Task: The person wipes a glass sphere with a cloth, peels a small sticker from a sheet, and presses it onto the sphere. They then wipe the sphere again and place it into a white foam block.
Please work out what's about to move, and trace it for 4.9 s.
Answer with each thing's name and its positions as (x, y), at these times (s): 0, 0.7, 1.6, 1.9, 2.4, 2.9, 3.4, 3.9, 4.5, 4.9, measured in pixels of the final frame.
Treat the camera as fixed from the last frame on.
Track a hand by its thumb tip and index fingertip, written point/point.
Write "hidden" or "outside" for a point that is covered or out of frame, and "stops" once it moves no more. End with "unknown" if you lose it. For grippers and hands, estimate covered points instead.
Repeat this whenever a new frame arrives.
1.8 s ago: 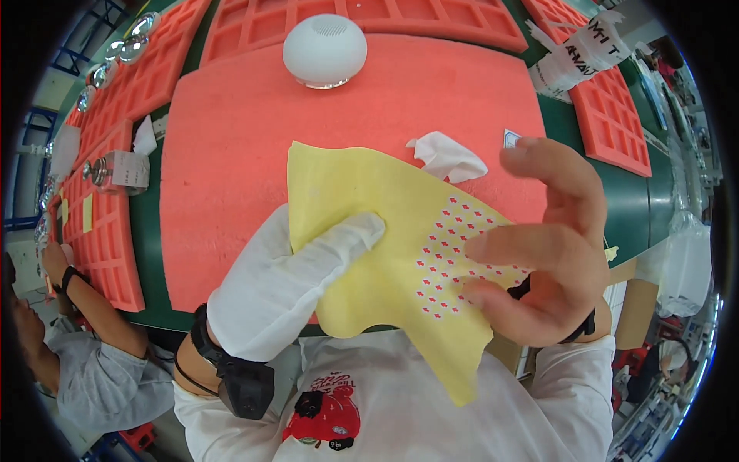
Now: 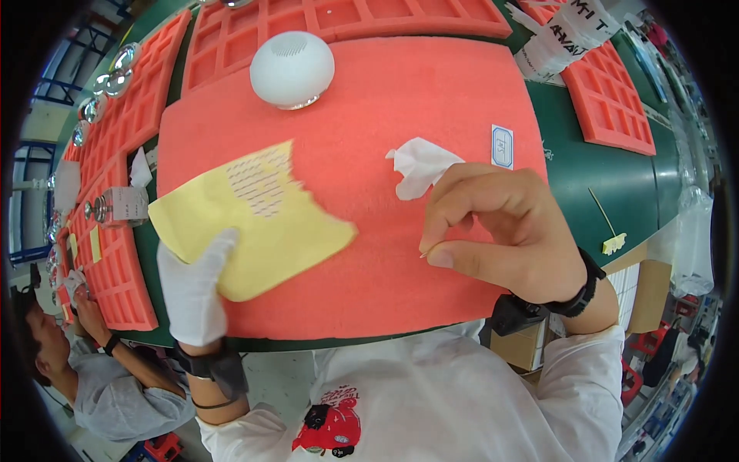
yellow sticker sheet: (252, 222) (228, 212) stops
glass sphere with white base: (292, 70) (349, 98) (370, 163) (365, 179) (362, 202) (322, 195) (329, 198) (336, 198) (345, 206) (361, 226)
small red arrow sticker: (423, 255) hidden (453, 222) (434, 234) (431, 264) (428, 258) (427, 244) (426, 245) hidden hidden
left hand: (235, 234)/(215, 199) (368, 132)/(331, 69) (425, 236)/(375, 120) (421, 257)/(368, 126) (425, 278)/(372, 129) (405, 243)/(342, 113) (404, 241)/(343, 106) (396, 238)/(346, 113) (389, 241)/(350, 119) (416, 284)/(383, 140)
right hand: (439, 264)/(434, 250) (481, 190)/(485, 184) (459, 235)/(467, 221) (440, 264)/(452, 242) (429, 295)/(442, 272) (410, 290)/(433, 269) (410, 275)/(431, 256) (411, 272)/(431, 253) (407, 276)/(448, 253) (419, 296)/(476, 262)

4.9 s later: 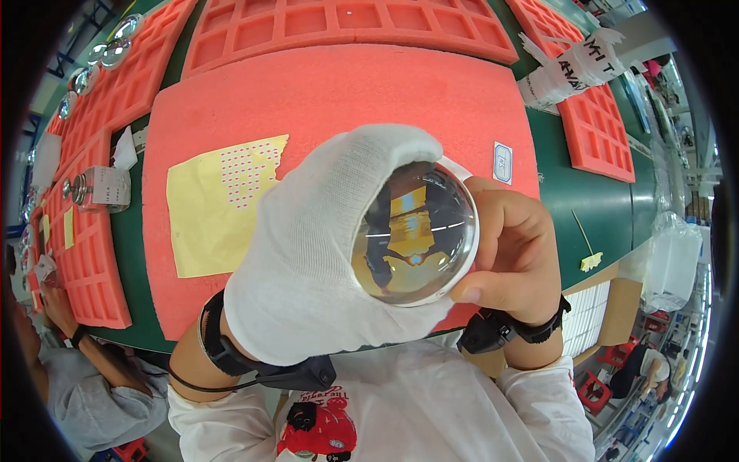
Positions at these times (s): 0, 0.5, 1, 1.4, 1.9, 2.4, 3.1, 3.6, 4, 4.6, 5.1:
glass sphere with white base: (413, 232) (412, 222) (453, 208) (452, 186) (440, 191) (437, 195) (370, 183) (327, 154) (391, 211) (388, 167) (397, 159)
small red arrow sticker: hidden hidden hidden hidden hidden hidden hidden (482, 202) (463, 218) (445, 214) (442, 209)
left hand: (433, 291)/(422, 150) (429, 284)/(422, 145) (442, 246)/(424, 164) (437, 235)/(413, 165) (426, 241)/(407, 172) (421, 228)/(404, 171) (401, 231)/(379, 138) (364, 196)/(325, 98) (428, 263)/(398, 161) (385, 198)/(421, 152) (396, 222)/(424, 199)
right hand: (440, 303)/(491, 272) (432, 288)/(491, 253) (473, 255)/(469, 199) (485, 212)/(463, 150) (460, 211)/(448, 183) (452, 225)/(437, 177) (468, 214)/(473, 195) (487, 209)/(502, 162) (470, 220)/(494, 166) (461, 220)/(488, 167) (465, 216)/(473, 173)

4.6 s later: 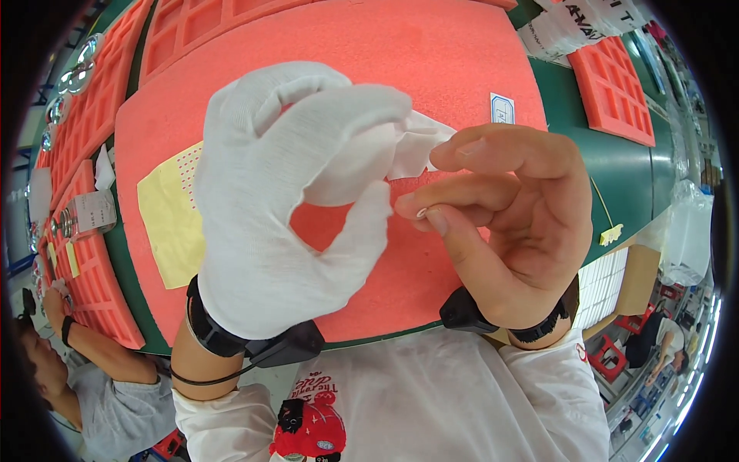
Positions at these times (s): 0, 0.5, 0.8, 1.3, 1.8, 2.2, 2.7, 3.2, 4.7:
glass sphere with white base: (344, 156) (359, 142) (360, 144) (358, 147) (356, 153) (354, 182) (380, 209) (394, 217) (399, 217)
small red arrow sticker: (421, 213) (420, 203) (417, 197) (395, 186) (402, 194) (424, 195) (422, 230) (433, 238) (433, 230)
left hand: (349, 193)/(383, 132) (368, 217)/(395, 193) (372, 210)/(384, 194) (388, 217)/(369, 189) (384, 219)/(371, 198) (381, 218)/(353, 113) (405, 248)/(389, 141) (401, 236)/(392, 146) (394, 239)/(393, 154)
right hand: (448, 213)/(476, 147) (454, 206)/(456, 157) (450, 192)/(449, 140) (417, 203)/(413, 180) (420, 210)/(418, 193) (432, 202)/(430, 191) (435, 240)/(441, 229) (449, 249)/(455, 236) (444, 247)/(462, 234)

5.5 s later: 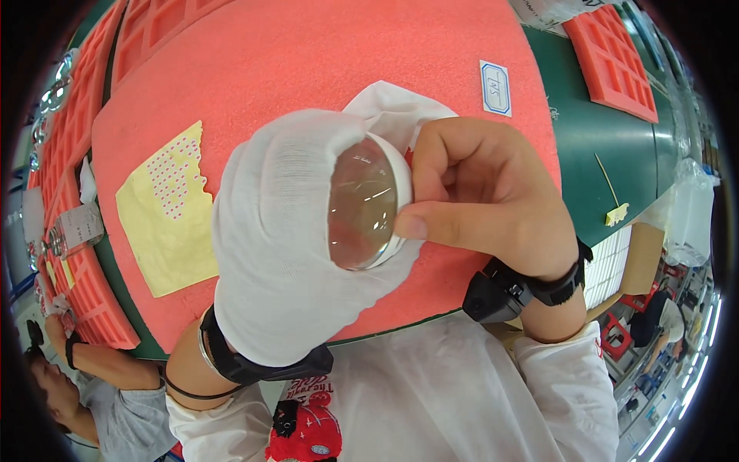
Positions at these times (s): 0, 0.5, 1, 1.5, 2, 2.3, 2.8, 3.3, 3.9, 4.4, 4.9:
glass sphere with white base: (364, 202) (362, 203) (349, 200) (363, 205) (384, 201) (389, 207) (393, 199) (391, 198) (404, 198) (388, 202) (361, 195)
left hand: (380, 219)/(357, 128) (383, 217)/(356, 133) (382, 225)/(354, 131) (385, 223)/(356, 138) (395, 222)/(370, 137) (403, 222)/(389, 141) (403, 213)/(389, 134) (406, 209)/(387, 137) (411, 214)/(387, 137) (408, 220)/(382, 141) (393, 220)/(369, 139)
right hand: (404, 230)/(435, 205) (394, 238)/(441, 203) (403, 241)/(446, 202) (393, 238)/(452, 205) (401, 228)/(467, 194) (414, 230)/(467, 203) (420, 211)/(467, 196) (416, 214)/(462, 197) (420, 215)/(470, 185) (423, 218)/(463, 201) (396, 219)/(449, 201)

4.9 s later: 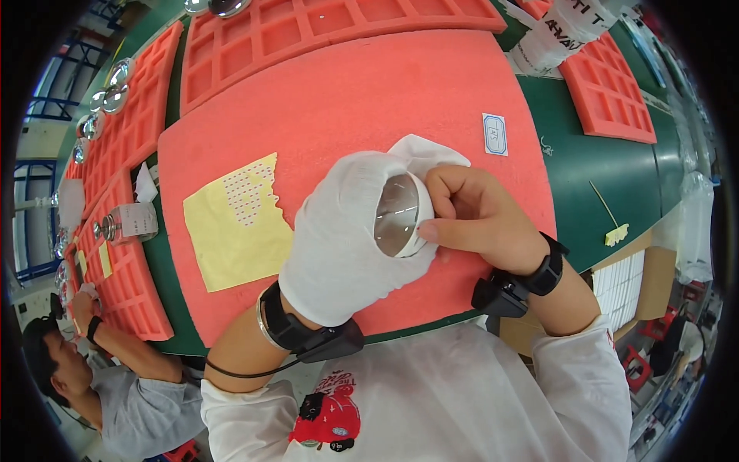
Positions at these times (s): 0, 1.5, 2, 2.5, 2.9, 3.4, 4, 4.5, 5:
glass sphere with white base: (400, 215) (426, 194) (415, 194) (53, 341) (63, 255) (76, 253) (78, 246) (80, 240) (80, 240)
left hand: (421, 235)/(406, 176) (422, 229)/(425, 163) (413, 236)/(414, 165) (104, 298)/(51, 246) (72, 235)/(64, 245) (88, 234)/(74, 239) (83, 202)/(81, 196) outside outside
right hand: (423, 231)/(460, 220) (435, 197)/(462, 194) (447, 190)/(461, 194) (463, 194)/(467, 204) (466, 188)/(472, 203) (470, 191)/(471, 202) (451, 200)/(460, 216) (450, 246)/(451, 248) (451, 260)/(453, 253)

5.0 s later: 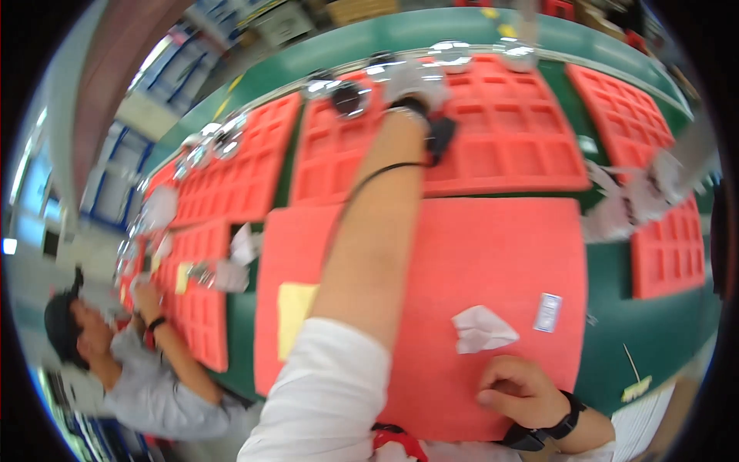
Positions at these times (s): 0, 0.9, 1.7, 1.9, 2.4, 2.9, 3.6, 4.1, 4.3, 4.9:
yellow sticker sheet: (298, 314) (298, 314) (298, 314) (298, 314) (298, 314) (298, 314) (298, 314) (298, 314) (298, 314) (340, 330)
glass sphere with white base: (430, 83) (436, 66) (382, 351) (386, 353) (388, 362) (390, 367) (391, 383) (396, 374) (371, 392) (287, 351)
left hand: (440, 83)/(418, 72) (461, 96)/(419, 54) (385, 413)/(387, 318) (396, 414)/(394, 317) (398, 416)/(387, 318) (394, 408)/(391, 336) (385, 429)/(403, 349) (390, 426)/(401, 337) (368, 437)/(366, 352) (290, 391)/(293, 310)
right hand: (478, 404)/(481, 399) (504, 373)/(505, 372) (425, 360)/(387, 325) (409, 386)/(394, 317) (396, 408)/(400, 328) (391, 421)/(404, 322) (395, 436)/(403, 349) (394, 426)/(407, 346) (393, 433)/(395, 360) (368, 294)/(361, 270)

